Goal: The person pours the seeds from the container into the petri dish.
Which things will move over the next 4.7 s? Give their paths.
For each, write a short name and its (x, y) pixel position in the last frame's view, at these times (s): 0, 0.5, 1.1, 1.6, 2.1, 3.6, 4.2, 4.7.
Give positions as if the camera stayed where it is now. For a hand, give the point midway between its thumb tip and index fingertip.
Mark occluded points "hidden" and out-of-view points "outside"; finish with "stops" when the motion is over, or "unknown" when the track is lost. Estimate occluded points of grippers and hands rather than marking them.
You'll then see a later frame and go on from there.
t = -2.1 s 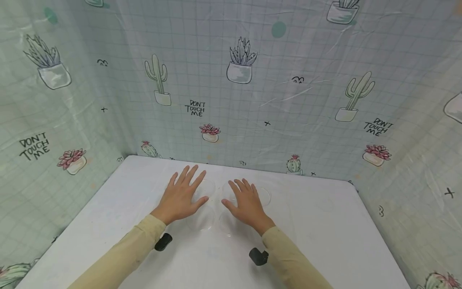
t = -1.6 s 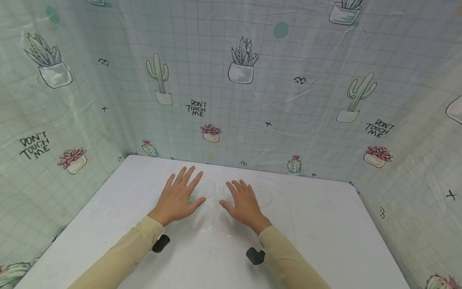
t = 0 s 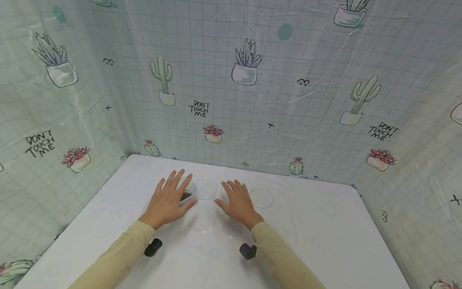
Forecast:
left hand: (191, 189) (188, 190) (186, 191) (184, 191) (182, 191) stops

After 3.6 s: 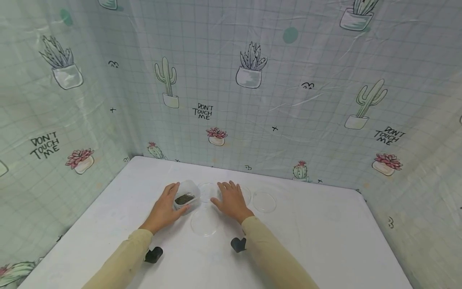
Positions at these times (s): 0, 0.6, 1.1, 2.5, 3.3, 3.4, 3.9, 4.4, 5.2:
translucent plastic seed container: (186, 195) (186, 195) (186, 195) (186, 193) (188, 187) (188, 187) (190, 185) (193, 184) (196, 183)
left hand: (182, 195) (181, 196) (182, 195) (181, 194) (180, 188) (181, 188) (183, 184) (186, 182) (190, 181)

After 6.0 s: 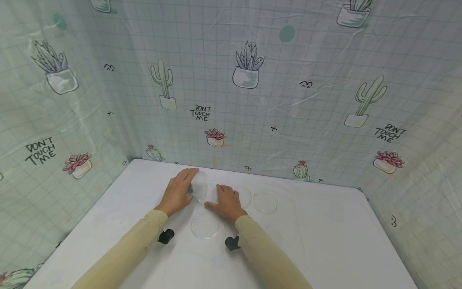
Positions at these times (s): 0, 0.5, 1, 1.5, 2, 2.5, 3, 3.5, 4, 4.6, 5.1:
translucent plastic seed container: (198, 185) (199, 186) (200, 186) (201, 186) (202, 185) (204, 186) stops
left hand: (193, 183) (196, 183) (198, 183) (198, 182) (198, 181) (201, 181) (202, 181) stops

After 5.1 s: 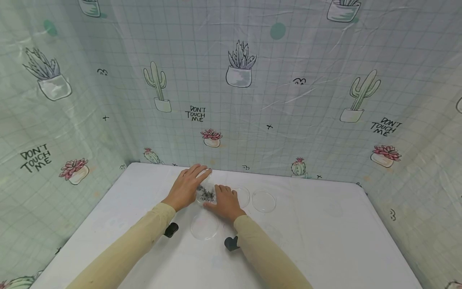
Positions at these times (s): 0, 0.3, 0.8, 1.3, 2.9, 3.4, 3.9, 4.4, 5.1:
translucent plastic seed container: (204, 186) (204, 186) (203, 186) (201, 184) (193, 181) (191, 181) (188, 181) (185, 181) (183, 183)
left hand: (202, 179) (202, 180) (201, 180) (198, 179) (187, 181) (184, 180) (182, 180) (179, 181) (176, 183)

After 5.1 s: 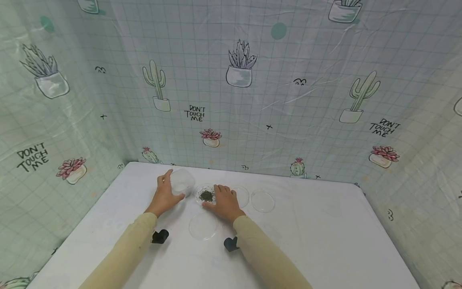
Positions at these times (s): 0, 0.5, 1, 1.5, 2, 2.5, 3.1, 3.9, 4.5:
left hand: (175, 183) (174, 183) (173, 185) (171, 185) (171, 185) (175, 188) (178, 193) (183, 200) (187, 205)

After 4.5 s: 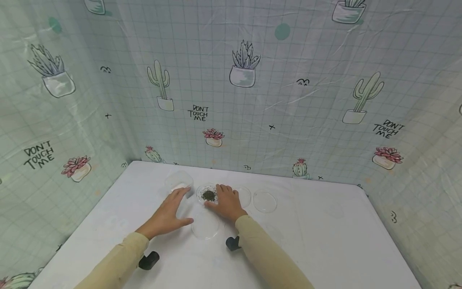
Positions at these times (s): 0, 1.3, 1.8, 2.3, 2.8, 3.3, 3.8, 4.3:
clear round petri dish lid: (206, 226) (206, 226) (206, 226) (207, 225) (207, 225) (202, 219) (198, 211) (199, 202)
left hand: (190, 204) (200, 222) (204, 225) (207, 226) (207, 225) (201, 220) (198, 211) (198, 203)

